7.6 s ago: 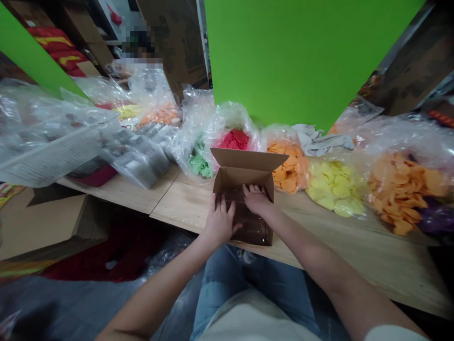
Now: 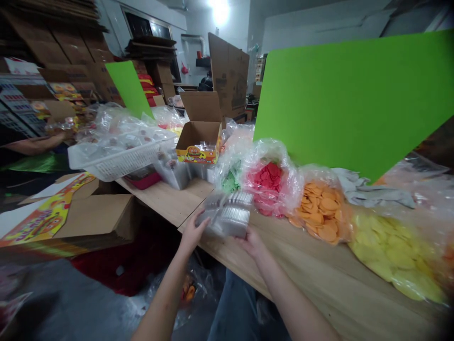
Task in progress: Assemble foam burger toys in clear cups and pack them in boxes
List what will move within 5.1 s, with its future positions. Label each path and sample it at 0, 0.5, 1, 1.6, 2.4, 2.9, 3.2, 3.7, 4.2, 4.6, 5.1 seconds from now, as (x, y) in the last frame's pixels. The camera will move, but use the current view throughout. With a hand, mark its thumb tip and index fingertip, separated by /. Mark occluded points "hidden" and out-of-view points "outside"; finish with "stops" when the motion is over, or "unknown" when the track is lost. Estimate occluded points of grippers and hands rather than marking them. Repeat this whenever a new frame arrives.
stack of clear clamshell cups: (231, 216) (245, 233) (237, 235) (271, 247) (280, 242) (286, 248) (285, 245) (286, 248) (285, 250) (285, 250) (278, 244)
short stack of clear clamshell cups: hidden (206, 210) (179, 190) stops
clear clamshell cup: hidden hidden hidden hidden hidden (449, 340) outside outside outside outside outside
clear clamshell cup: hidden hidden hidden hidden hidden hidden hidden hidden (366, 295) (438, 333) outside
clear clamshell cup: hidden hidden hidden hidden hidden hidden hidden hidden hidden (409, 306) (400, 309)
left hand: (208, 219)/(205, 211) (199, 213)/(195, 207) (170, 189)/(169, 191) (260, 238)/(263, 238) (287, 273)/(285, 269) outside (296, 279)/(299, 263) (303, 264)/(298, 262) (374, 297)/(358, 292) outside/(400, 327) (287, 270)/(285, 270)

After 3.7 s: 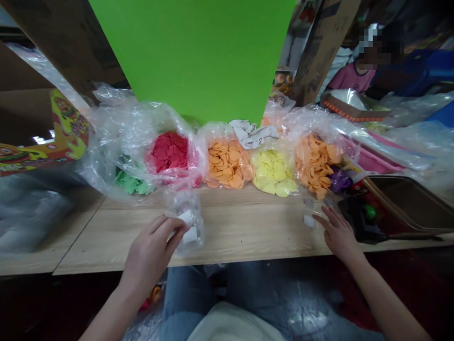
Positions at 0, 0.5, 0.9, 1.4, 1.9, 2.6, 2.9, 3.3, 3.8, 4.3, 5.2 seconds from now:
stack of clear clamshell cups: (188, 221) (190, 223) (190, 223) (182, 220) (185, 221) (185, 221) (187, 219) (171, 221) (167, 219) (139, 215) (182, 220)
clear clamshell cup: hidden (259, 216) (294, 212) (297, 220) stops
clear clamshell cup: hidden hidden (272, 212) (266, 218) (266, 218) (273, 213) (279, 220) stops
clear clamshell cup: hidden hidden hidden hidden (239, 208) (251, 213) (256, 215) (257, 220) stops
clear clamshell cup: hidden hidden hidden hidden hidden (234, 210) (230, 219) stops
clear clamshell cup: hidden hidden hidden hidden hidden hidden hidden (124, 222) (77, 228) (76, 228) (74, 229)
clear clamshell cup: hidden hidden hidden hidden hidden hidden hidden hidden hidden (100, 247) (120, 236)
left hand: (190, 233)/(188, 233) (254, 219)/(246, 222) (271, 244)/(272, 227) (179, 246)/(181, 246) (167, 256)/(175, 238) (245, 239)/(248, 221) (195, 247)/(198, 234) (121, 238)/(120, 239) (73, 251)/(83, 235) (83, 251)/(90, 237) (104, 241)/(106, 228)
right hand: (325, 228)/(312, 218) (270, 217)/(268, 210) (294, 224)/(293, 213) (203, 224)/(199, 221) (239, 209)/(244, 201) (255, 224)/(260, 212) (239, 226)/(235, 212) (169, 249)/(165, 243) (155, 240)/(150, 237) (101, 238)/(95, 240) (182, 246)/(179, 243)

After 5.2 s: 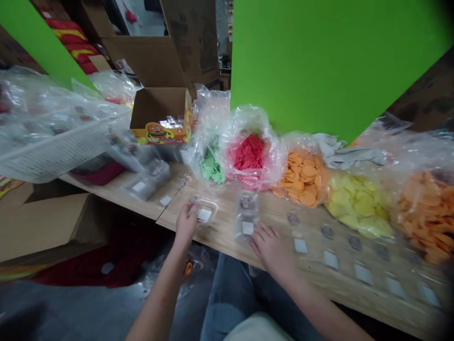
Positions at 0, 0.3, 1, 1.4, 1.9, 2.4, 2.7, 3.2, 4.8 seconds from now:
stack of clear clamshell cups: (247, 217) (262, 225) (268, 221) (250, 215) (249, 213) (251, 213) (247, 212) (248, 212) hidden
clear clamshell cup: hidden hidden (320, 218) (301, 230) (292, 237) stops
clear clamshell cup: (202, 211) (198, 211) (189, 212) stops
clear clamshell cup: hidden hidden hidden hidden hidden (310, 214) (311, 224) (286, 220) (272, 209)
right hand: (255, 243)/(252, 240) (261, 247)/(262, 246) (322, 220)/(316, 211) (294, 250)/(283, 240) (256, 234)/(252, 231) (315, 230)/(311, 224) (314, 243)/(306, 226) (280, 253)/(271, 233) (268, 232)/(262, 228)

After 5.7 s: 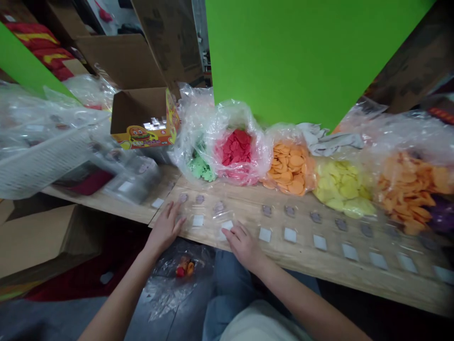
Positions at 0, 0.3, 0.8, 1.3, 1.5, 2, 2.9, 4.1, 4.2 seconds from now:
clear clamshell cup: (438, 263) (438, 263) (438, 263) (438, 263) (438, 263) (432, 258) outside hidden hidden
clear clamshell cup: (373, 248) (373, 248) (373, 248) (373, 248) (373, 248) (373, 248) (398, 245) (372, 236) (372, 236)
clear clamshell cup: (319, 232) (319, 232) (319, 232) (319, 232) (319, 232) (319, 232) (346, 229) (315, 227) (315, 227)
clear clamshell cup: (227, 223) (247, 219) (253, 218) (249, 221) stops
left hand: (183, 218)/(181, 203) (215, 239)/(214, 214) (214, 230)/(216, 212) (166, 206)/(162, 200) (166, 214)/(154, 204) (319, 263)/(330, 242) (340, 266)/(343, 249) (292, 188)/(293, 169) (289, 188)/(291, 172)
right hand: (234, 239)/(224, 231) (246, 238)/(241, 226) (243, 246)/(247, 227) (211, 243)/(213, 220) (208, 249)/(212, 220) (416, 254)/(428, 246) (380, 252)/(376, 233) (300, 161)/(292, 151) (306, 176)/(300, 162)

